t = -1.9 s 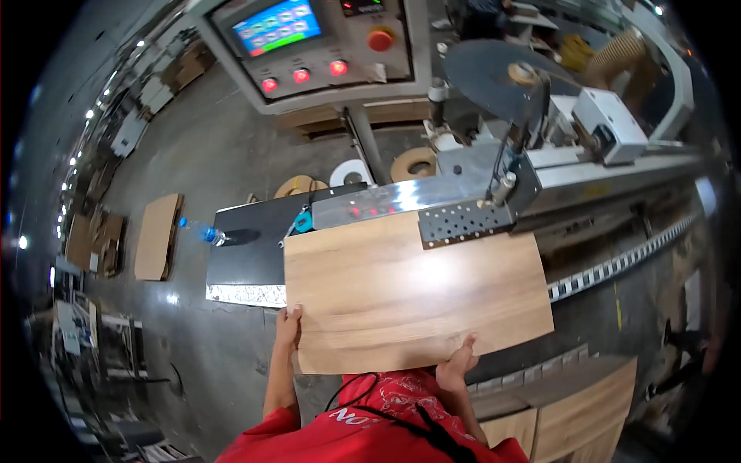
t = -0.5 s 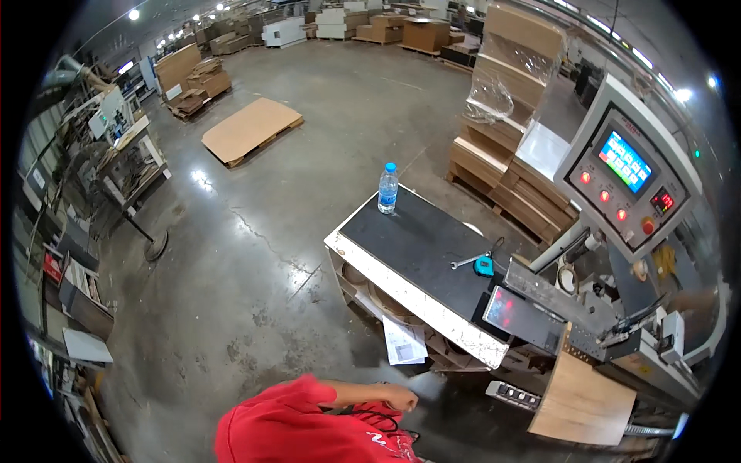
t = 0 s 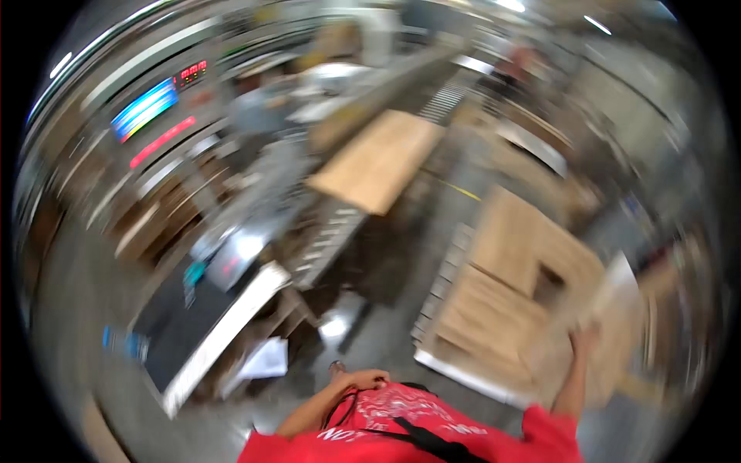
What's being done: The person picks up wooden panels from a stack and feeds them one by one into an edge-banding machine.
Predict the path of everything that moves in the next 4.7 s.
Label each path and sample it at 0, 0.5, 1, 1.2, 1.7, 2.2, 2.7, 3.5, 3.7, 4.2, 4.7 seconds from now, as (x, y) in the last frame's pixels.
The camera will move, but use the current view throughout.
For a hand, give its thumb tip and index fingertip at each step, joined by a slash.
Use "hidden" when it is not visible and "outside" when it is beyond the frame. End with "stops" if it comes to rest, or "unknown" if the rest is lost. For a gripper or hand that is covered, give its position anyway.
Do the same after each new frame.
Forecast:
light wood-grain panel: (611, 324) (618, 333) (608, 337) (585, 339) (492, 351) (308, 342) (232, 313) (230, 263) (247, 252) (285, 224) (301, 174)
left hand: (383, 390)/(387, 386) (418, 405)/(419, 402) (531, 372)/(531, 372) (512, 355)/(507, 357) (340, 339)/(338, 346) (226, 404)/(237, 409) (210, 402)/(220, 406) (207, 388)/(208, 398) (209, 384)/(211, 394) (221, 362)/(223, 369) (245, 323)/(246, 328)
right hand: (566, 319)/(587, 306) (575, 356)/(584, 347) (556, 369)/(563, 362) (567, 400)/(570, 397) (513, 381)/(494, 368) (388, 326)/(364, 329) (331, 304)/(317, 310) (314, 278)/(317, 297) (321, 272)/(324, 295) (341, 257)/(346, 279) (358, 220)/(355, 237)

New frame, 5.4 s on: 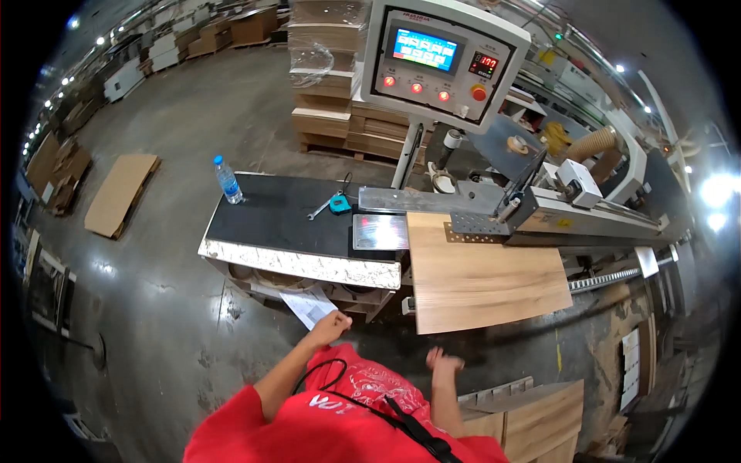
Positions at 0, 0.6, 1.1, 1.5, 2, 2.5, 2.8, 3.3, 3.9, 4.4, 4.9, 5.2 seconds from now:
light wood-grain panel: outside outside outside outside outside outside outside (386, 393) (337, 300) (344, 273) (382, 246) (429, 240)
left hand: (352, 321)/(348, 323) (297, 373)/(293, 372) (301, 355)/(300, 358) (350, 416)/(346, 411) outside outside (391, 420)/(384, 423) (275, 317)/(275, 324) (230, 287)/(233, 296) (249, 279)/(248, 282) (250, 272)/(246, 274) (265, 274)/(264, 276)
right hand: (465, 362)/(449, 352) (480, 445)/(478, 446) outside outside outside outside outside (422, 453)/(425, 434) (396, 347)/(390, 341) (409, 324)/(405, 325) (412, 318)/(410, 328) (426, 324)/(430, 331)

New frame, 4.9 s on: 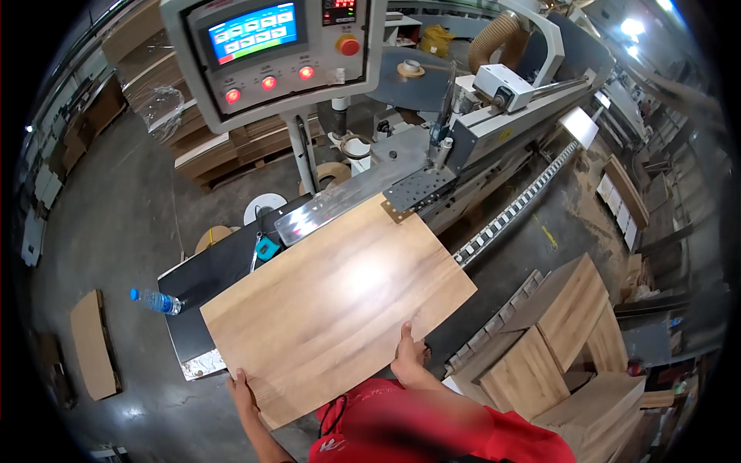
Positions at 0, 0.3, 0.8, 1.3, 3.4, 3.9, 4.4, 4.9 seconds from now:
light wood-grain panel: (338, 303) (360, 295) (385, 278) (421, 251) (573, 144) stops
light wood-grain panel: (614, 419) (614, 419) (614, 419) (614, 419) (602, 431) (598, 437) (570, 453) (522, 439)
left hand: (238, 370)/(236, 369) (252, 364)/(252, 363) (277, 348)/(276, 350) (325, 307)/(323, 307) (437, 445)/(430, 434) (509, 458)/(502, 452) (519, 446)/(516, 444) (447, 404)/(442, 406)
right hand: (409, 320)/(412, 324) (424, 312)/(430, 311) (444, 289)/(453, 295) (477, 250)/(476, 256) outside outside/(559, 462) outside outside

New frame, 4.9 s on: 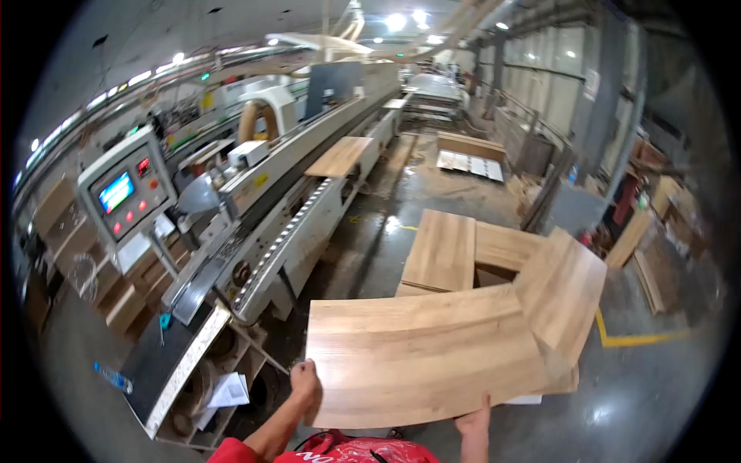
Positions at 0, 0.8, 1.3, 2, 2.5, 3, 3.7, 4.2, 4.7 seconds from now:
light wood-grain panel: (423, 357) (223, 355) (211, 344) (206, 324) (225, 292) (250, 283) (328, 154) stops
left hand: (310, 360)/(314, 368) (185, 424)/(192, 429) (178, 411)/(180, 416) (174, 401)/(176, 410) (184, 375)/(186, 381) (203, 346)/(202, 354) (218, 321)/(222, 323) (263, 404)/(267, 412) (294, 378)/(292, 382)
right hand: (486, 393)/(470, 388) (275, 353)/(272, 352) (255, 332)/(257, 339) (256, 328)/(260, 334) (272, 305)/(280, 309) (285, 277)/(294, 281) (343, 304)/(332, 316) (334, 289)/(333, 302) (478, 359)/(501, 344)

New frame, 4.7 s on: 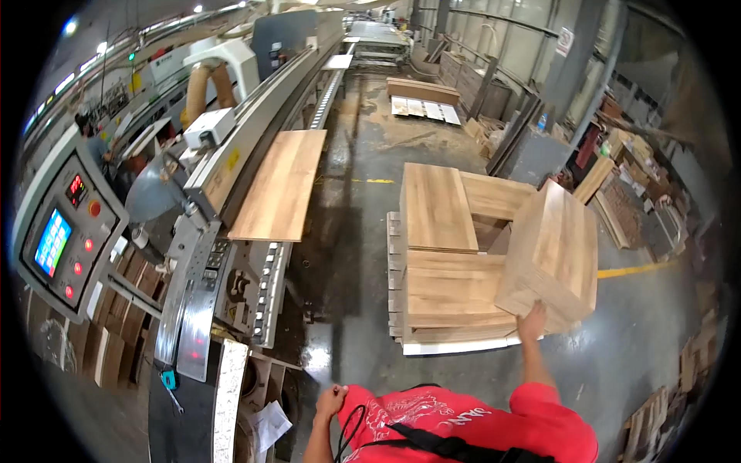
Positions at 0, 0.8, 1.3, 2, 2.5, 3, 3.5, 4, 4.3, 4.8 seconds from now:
light wood-grain panel: (562, 249) (550, 257) (543, 270) (433, 331) (284, 397) (244, 398) (229, 385) (230, 354) (230, 319) (248, 292)
left hand: (344, 387)/(339, 390) (487, 326)/(481, 331) (511, 301)/(507, 308) (335, 386)/(337, 391) outside outside outside (241, 461)/(246, 462) (237, 436)/(240, 439) (242, 390)/(240, 395)
right hand: (518, 318)/(537, 301) (544, 313)/(547, 302) (542, 346)/(551, 336) (505, 349)/(483, 344) (349, 373)/(340, 372) (297, 364)/(294, 368) (285, 358)/(293, 366) (297, 338)/(306, 340) (293, 315)/(304, 311) (291, 269)/(299, 269)

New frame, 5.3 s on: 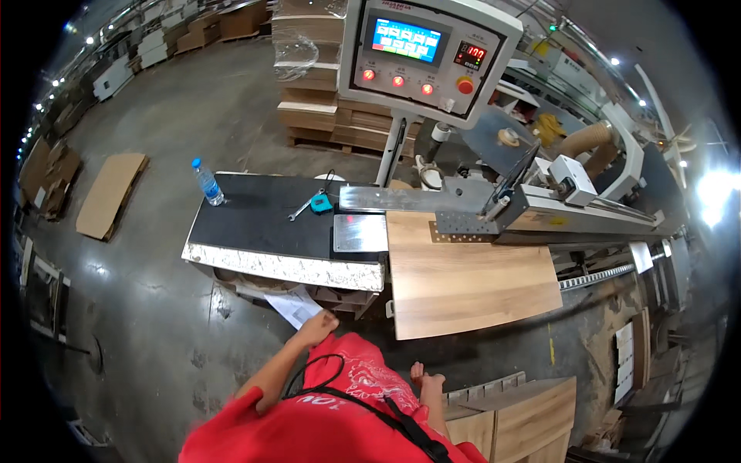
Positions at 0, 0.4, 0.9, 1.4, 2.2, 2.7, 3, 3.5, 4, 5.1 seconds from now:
light wood-grain panel: outside outside outside outside outside (416, 462) (383, 386) (324, 305) (338, 281) (409, 285)
left hand: (341, 322)/(335, 319) (313, 360)/(309, 360) (292, 333)/(291, 335) (358, 394)/(354, 394) outside (360, 389)/(357, 385) (270, 329)/(270, 331) (212, 297)/(217, 308) (231, 281)/(231, 286) (285, 282)/(281, 284)
right hand: (446, 370)/(431, 359) (465, 355)/(459, 358) outside outside outside outside (388, 443)/(379, 431) (364, 354)/(358, 354) (374, 327)/(372, 332) (429, 327)/(432, 332)

